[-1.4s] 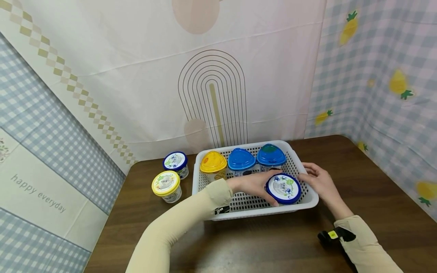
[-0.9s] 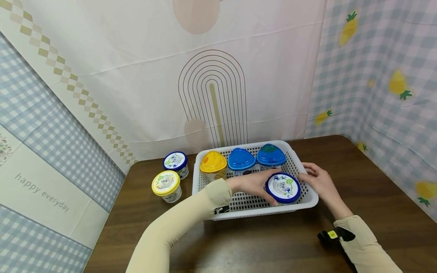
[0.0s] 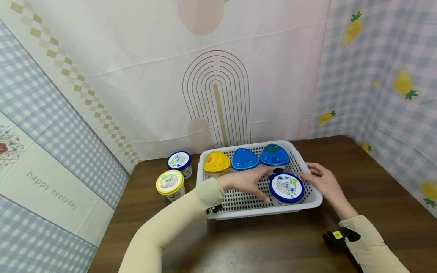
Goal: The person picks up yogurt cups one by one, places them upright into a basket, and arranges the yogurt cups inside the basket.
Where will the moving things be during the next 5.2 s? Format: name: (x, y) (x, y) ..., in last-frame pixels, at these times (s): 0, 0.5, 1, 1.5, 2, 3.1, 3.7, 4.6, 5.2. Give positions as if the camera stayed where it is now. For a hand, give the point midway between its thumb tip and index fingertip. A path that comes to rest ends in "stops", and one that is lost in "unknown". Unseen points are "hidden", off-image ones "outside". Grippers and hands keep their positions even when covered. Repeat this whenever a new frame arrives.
left hand: (275, 183) (264, 183) (222, 181) (186, 177) (178, 180) (168, 182) (165, 181) (169, 183) (170, 183)

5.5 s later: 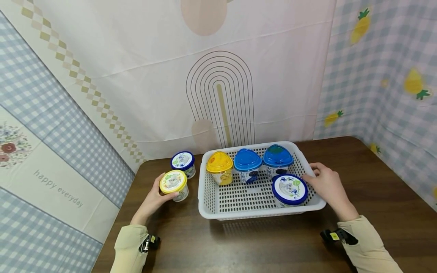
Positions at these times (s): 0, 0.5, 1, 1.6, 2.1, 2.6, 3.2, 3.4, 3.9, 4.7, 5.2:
round yogurt cup with yellow-rimmed lid: (174, 185) (172, 187) (168, 188) (156, 182) (148, 178) (155, 175) (161, 170) (165, 169) (177, 168) (195, 170) (202, 170)
left hand: (173, 183) (170, 184) (166, 185) (152, 179) (144, 175) (151, 174) (158, 169) (162, 168) (172, 166) (192, 168) (200, 169)

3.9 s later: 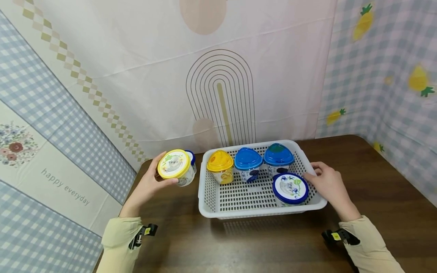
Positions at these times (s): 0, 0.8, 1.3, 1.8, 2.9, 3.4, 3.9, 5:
round yogurt cup with yellow-rimmed lid: (176, 167) (194, 169) (201, 170) (208, 170) (227, 174) (235, 179) (245, 183) (255, 191)
left hand: (173, 165) (192, 167) (200, 168) (207, 168) (226, 171) (234, 175) (243, 179) (255, 187)

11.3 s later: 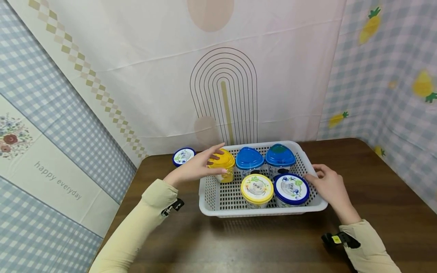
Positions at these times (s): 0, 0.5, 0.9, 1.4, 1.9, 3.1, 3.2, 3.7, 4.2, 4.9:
left hand: (227, 157) (209, 146) (200, 146) (198, 149) (194, 152) (188, 157) (188, 156) (187, 154) (185, 155) (184, 156)

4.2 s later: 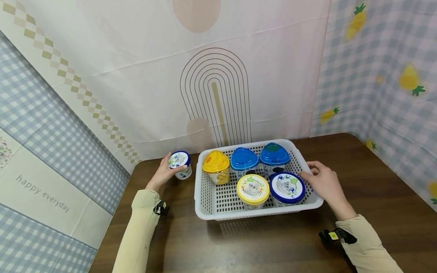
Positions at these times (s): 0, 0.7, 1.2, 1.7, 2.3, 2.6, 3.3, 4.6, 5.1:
round yogurt cup with blue-rimmed lid: (180, 164) (180, 163) (180, 163) (180, 163) (178, 164) (177, 165) (171, 162) (170, 158) (174, 157)
left hand: (179, 158) (178, 160) (179, 160) (179, 161) (177, 161) (176, 161) (171, 158) (168, 154) (173, 153)

